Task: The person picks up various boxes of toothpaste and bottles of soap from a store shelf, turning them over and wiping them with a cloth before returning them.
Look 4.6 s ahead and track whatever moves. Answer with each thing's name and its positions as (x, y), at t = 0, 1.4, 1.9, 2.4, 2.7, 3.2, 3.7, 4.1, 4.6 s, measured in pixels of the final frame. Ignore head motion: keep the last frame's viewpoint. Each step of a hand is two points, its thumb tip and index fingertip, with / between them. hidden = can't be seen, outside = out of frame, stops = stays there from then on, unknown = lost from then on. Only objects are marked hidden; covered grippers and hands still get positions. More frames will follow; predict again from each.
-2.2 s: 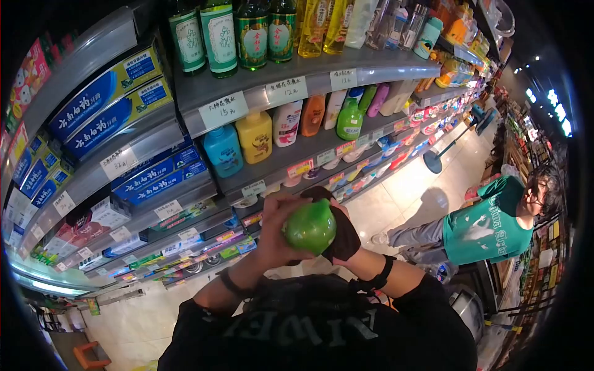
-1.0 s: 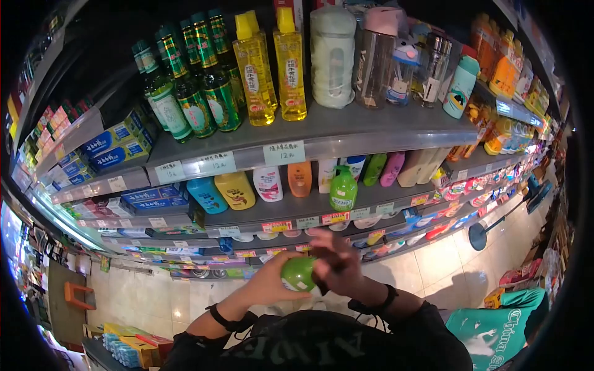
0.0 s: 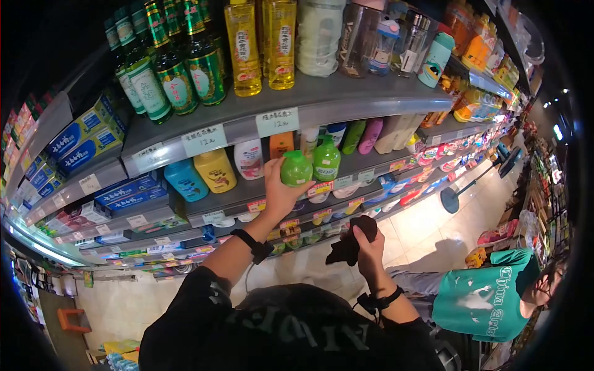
dark brown cloth: (353, 241) (277, 255) (242, 297) (258, 317) (266, 324) (271, 295) (244, 186) (249, 188) (255, 187)
left hand: (309, 183)/(285, 157) (176, 262)/(171, 259) (194, 244)/(194, 244) (191, 237)/(190, 239) (188, 237)/(188, 239) (200, 257)/(203, 256) (198, 282)/(196, 277) (219, 295)/(218, 291) (279, 234)/(272, 221)
right hand: (356, 228)/(354, 222) (260, 252)/(259, 248) (220, 292)/(224, 286) (244, 311)/(247, 305) (254, 318)/(259, 312) (253, 288)/(257, 283) (248, 198)/(242, 181) (248, 205)/(246, 191) (330, 165)/(343, 147)

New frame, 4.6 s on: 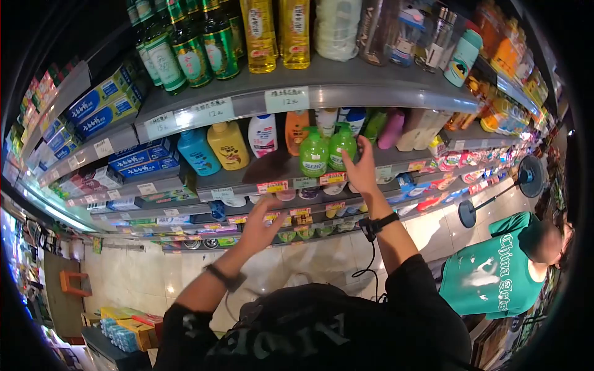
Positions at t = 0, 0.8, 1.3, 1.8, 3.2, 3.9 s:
green pump soap bottle: (314, 154) (287, 213) (199, 271) (145, 282) (150, 277) (180, 238)
green pump soap bottle: (343, 148) (336, 209) (219, 256) (189, 236) hidden hidden
left hand: (282, 217)/(276, 203) (297, 232)/(273, 200) (203, 281)/(192, 255) (150, 286)/(141, 275) (154, 281)/(146, 269) (179, 246)/(169, 228)
right hand: (344, 154)/(360, 137) (329, 225)/(339, 194) (214, 269)/(217, 238) (184, 246)/(189, 227) (192, 228)/(191, 219) (182, 237)/(188, 230)

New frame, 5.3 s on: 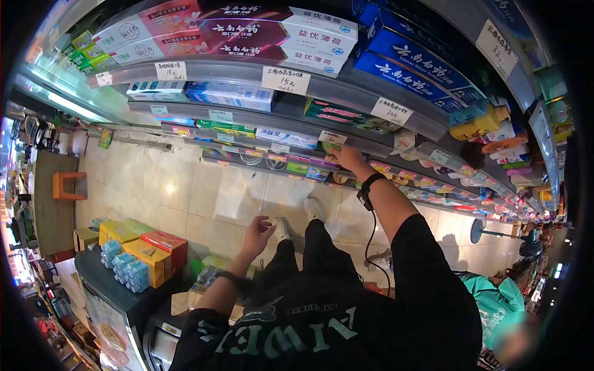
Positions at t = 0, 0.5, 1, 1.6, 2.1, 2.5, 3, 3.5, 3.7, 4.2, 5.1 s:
dark brown cloth: (472, 154) (472, 154) (472, 154) (472, 154) (472, 154) (472, 154) (477, 160) (437, 231) (404, 248) (393, 254) (466, 295)
white and blue toothpaste box: (286, 138) (286, 138) (286, 138) (286, 138) (286, 138) (286, 138) (286, 138) (291, 141) (293, 142) (299, 145) (427, 300)
left hand: (274, 227)/(267, 218) (273, 229)/(266, 221) (266, 227)/(260, 220) (266, 233)/(260, 226) (276, 207)/(272, 198) (308, 191)/(304, 181) (298, 171)/(287, 161) (282, 148)/(281, 138) (280, 144)/(279, 138) (283, 146)/(286, 135) (429, 308)/(432, 287)
right hand: (327, 152)/(335, 146) (327, 141)/(335, 133) (325, 148)/(327, 146) (326, 149)/(333, 140) (384, 194)/(388, 186) (480, 174)/(489, 167) (479, 173)/(486, 169) (467, 228)/(465, 220) (431, 232)/(417, 226) (409, 242)/(398, 238) (460, 309)/(472, 301)

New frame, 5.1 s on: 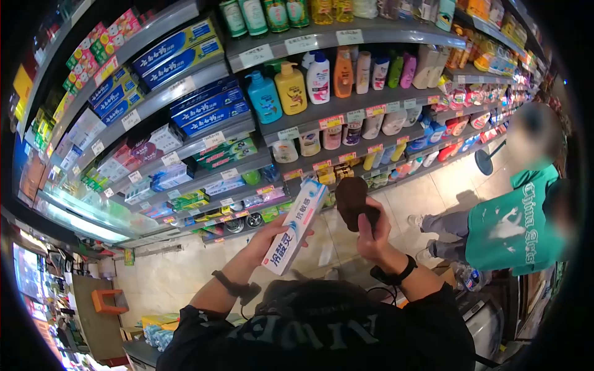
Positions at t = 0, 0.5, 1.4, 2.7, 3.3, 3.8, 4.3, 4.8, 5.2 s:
dark brown cloth: (354, 203) (300, 256) (249, 277) (281, 235) (239, 239) (267, 254) (285, 245) (306, 257) (288, 194)
white and blue toothpaste box: (295, 226) (303, 230) (230, 223) (267, 264) (241, 262) (249, 246) (225, 209) (267, 213) (267, 251)
left hand: (287, 228)/(303, 217) (283, 227)/(306, 233) (218, 221)/(243, 214) (274, 286)/(263, 250) (242, 292)/(225, 253) (248, 270)/(232, 242) (212, 214)/(228, 196) (253, 231)/(286, 215) (262, 258)/(275, 235)
right hand: (356, 219)/(359, 202) (291, 287)/(281, 269) (261, 288)/(253, 272) (294, 254)/(270, 238) (246, 228)/(227, 234) (274, 228)/(244, 228) (288, 242)/(278, 239) (305, 285)/(282, 274) (285, 203)/(267, 186)

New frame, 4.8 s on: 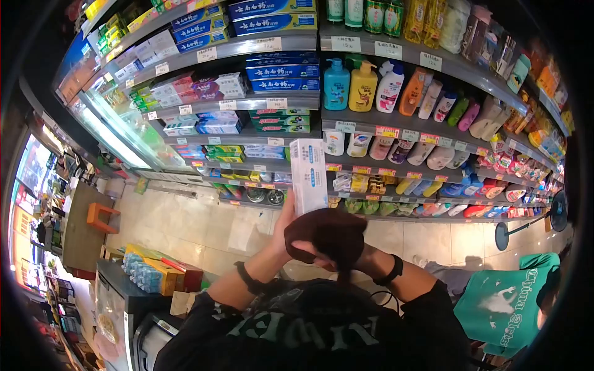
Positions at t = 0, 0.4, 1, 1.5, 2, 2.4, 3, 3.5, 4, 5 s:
dark brown cloth: (327, 237) (335, 170) (244, 233) (235, 218) (306, 237) (341, 216) (291, 255) (277, 219) (388, 197) (431, 141)
white and blue toothpaste box: (309, 181) (298, 215) (244, 171) (242, 184) (271, 196) (301, 245) (246, 200) (274, 195) (332, 160) (405, 121)
left hand: (289, 192)/(325, 190) (290, 218)/(308, 204) (223, 160)/(245, 163) (227, 171)/(247, 184) (252, 185)/(278, 189) (295, 244)/(310, 234) (239, 209)/(245, 188) (234, 185)/(230, 169) (321, 143)/(313, 124) (388, 120)/(378, 104)
right hand: (315, 261)/(298, 242) (333, 174)/(325, 153) (252, 253)/(242, 235) (231, 233)/(217, 219) (281, 271)/(270, 253) (336, 200)/(327, 192) (272, 225)/(271, 221) (301, 202)/(312, 193) (374, 189)/(377, 172) (423, 129)/(427, 124)

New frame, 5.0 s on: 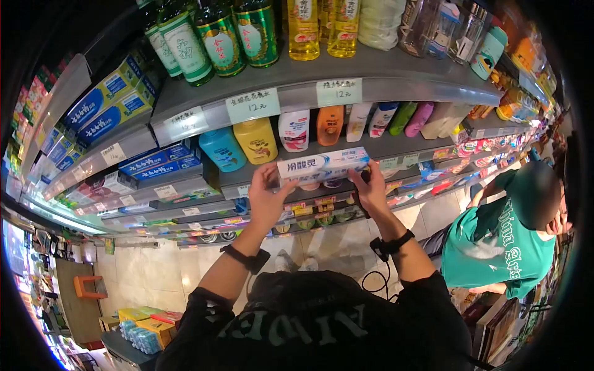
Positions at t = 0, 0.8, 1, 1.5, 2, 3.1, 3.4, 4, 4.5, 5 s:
dark brown cloth: (363, 185) (350, 201) (332, 221) (232, 278) (248, 315) (273, 288) (305, 287) (212, 347) (220, 327) (254, 318)
white and blue toothpaste box: (324, 166) (316, 157) stops
white and blue toothpaste box: hidden hidden hidden hidden hidden (250, 272) (249, 251) (241, 253) (253, 247) (244, 296)
left hand: (293, 183)/(276, 164) (266, 236)/(265, 227) (203, 236)/(198, 234) (187, 223)/(184, 217) (196, 212)/(197, 209) (217, 285)/(216, 268) (207, 273)/(229, 262) (209, 282)/(233, 282) (224, 309)/(238, 298) (228, 333)/(235, 312)
right hand: (350, 172)/(357, 160) (352, 184)/(357, 175) (323, 217)/(324, 212) (238, 274)/(239, 271) (248, 304)/(252, 301) (265, 279)/(267, 264) (271, 285)/(280, 270) (224, 344)/(209, 339) (230, 317)/(213, 301) (272, 328)/(268, 311)

